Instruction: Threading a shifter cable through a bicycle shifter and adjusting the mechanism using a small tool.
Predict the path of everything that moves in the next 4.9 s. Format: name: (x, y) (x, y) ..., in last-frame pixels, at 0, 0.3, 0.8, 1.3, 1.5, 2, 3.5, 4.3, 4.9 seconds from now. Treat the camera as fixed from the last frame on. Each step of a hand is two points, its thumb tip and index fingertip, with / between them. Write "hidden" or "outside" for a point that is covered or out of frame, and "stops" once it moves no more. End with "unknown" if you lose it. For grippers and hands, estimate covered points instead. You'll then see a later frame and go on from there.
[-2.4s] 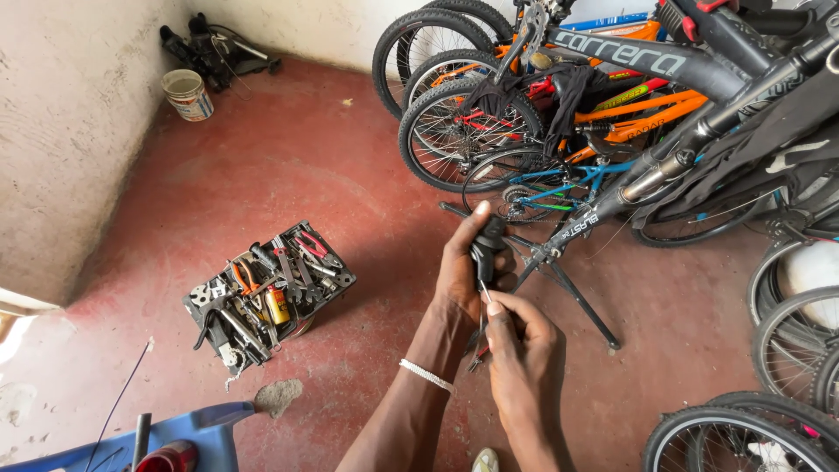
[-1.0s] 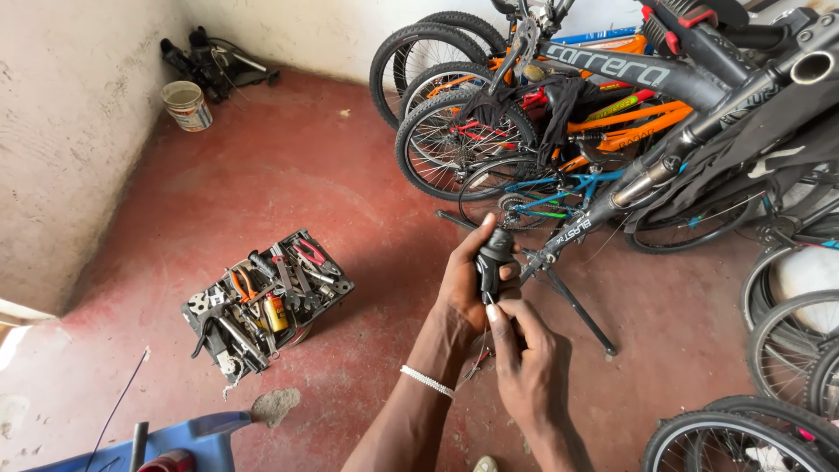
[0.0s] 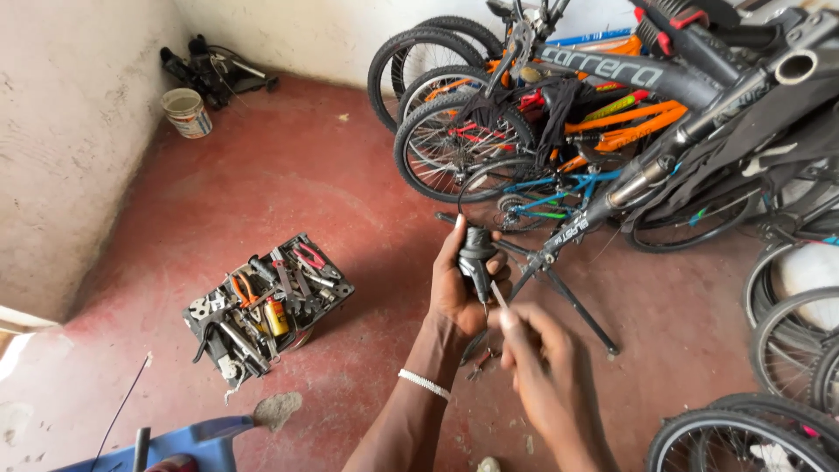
black twist-grip bicycle shifter with cable: (476, 258) (482, 262) (477, 275) (473, 292) (477, 293) (478, 298) (471, 265) (485, 251) (501, 235)
small red-handled screwdriver: (506, 311) (504, 290) (493, 285) (493, 296) (496, 297) (488, 302) (492, 293) (532, 272) (513, 278)
left hand: (461, 216)/(500, 237) (471, 216)/(498, 240) (481, 230)/(505, 257) (492, 250)/(499, 276) (497, 251)/(500, 278) (498, 260)/(502, 286) (460, 223)/(489, 247) (474, 223)/(482, 246) (470, 203)/(515, 218)
right hand: (509, 315)/(486, 330) (508, 295)/(497, 283) (502, 282)/(496, 300) (503, 295)/(505, 309) (503, 301)/(503, 309) (491, 297)/(516, 318) (496, 296)/(502, 328) (532, 287)/(522, 281) (514, 283)/(501, 262)

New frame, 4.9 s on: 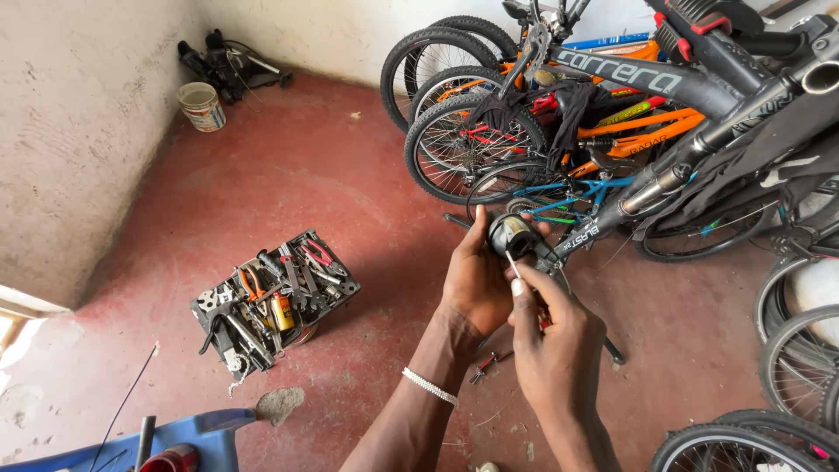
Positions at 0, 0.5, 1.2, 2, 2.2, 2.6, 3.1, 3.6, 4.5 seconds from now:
black twist-grip bicycle shifter with cable: (513, 237) (530, 227) (517, 227) (508, 244) (518, 246) (529, 250) (531, 253) (534, 257) (534, 259)
small red-handled screwdriver: (523, 282) (550, 284) (561, 278) (542, 294) (550, 294) (561, 284) (554, 285) (551, 283) (547, 290)
left hand: (481, 205)/(527, 221) (493, 204)/(556, 208) (479, 207)/(552, 197) (486, 222)/(519, 231) (493, 224)/(524, 238) (501, 229)/(531, 247) (505, 231)/(534, 252) (505, 234)/(531, 257) (507, 236)/(534, 265)
right hand: (524, 287)/(511, 265) (523, 278)/(526, 267) (536, 268)/(530, 264) (524, 274)/(516, 263) (527, 269)/(523, 257) (533, 264)/(535, 256) (542, 266)/(539, 262) (545, 272)/(549, 269) (541, 275)/(544, 272)

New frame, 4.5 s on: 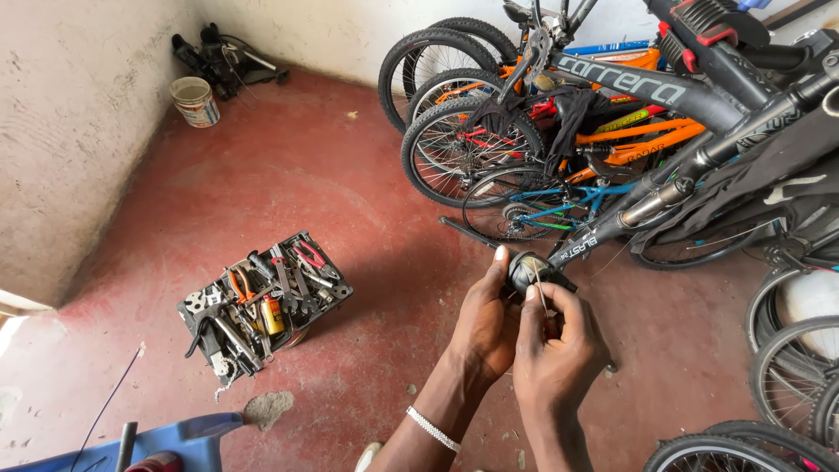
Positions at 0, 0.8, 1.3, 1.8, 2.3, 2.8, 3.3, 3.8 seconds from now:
black twist-grip bicycle shifter with cable: (531, 273) (520, 279) (485, 273) (467, 262) (476, 259) (489, 253) (482, 252) (491, 250)
small red-handled screwdriver: (544, 307) (538, 309) (510, 317) (513, 304) (520, 307) (557, 315) (558, 316) (534, 315)
left hand: (503, 247)/(530, 279) (493, 256)/(522, 286) (458, 243)/(492, 257) (433, 231)/(476, 245) (456, 229)/(488, 245) (459, 222)/(495, 241) (451, 225)/(495, 247) (446, 215)/(518, 243)
right hand: (538, 290)/(542, 288) (528, 296)/(530, 293) (513, 333)/(508, 306) (512, 315)/(519, 299) (522, 314)/(531, 304) (568, 317)/(566, 321) (572, 318)/(567, 318) (527, 326)/(544, 316)

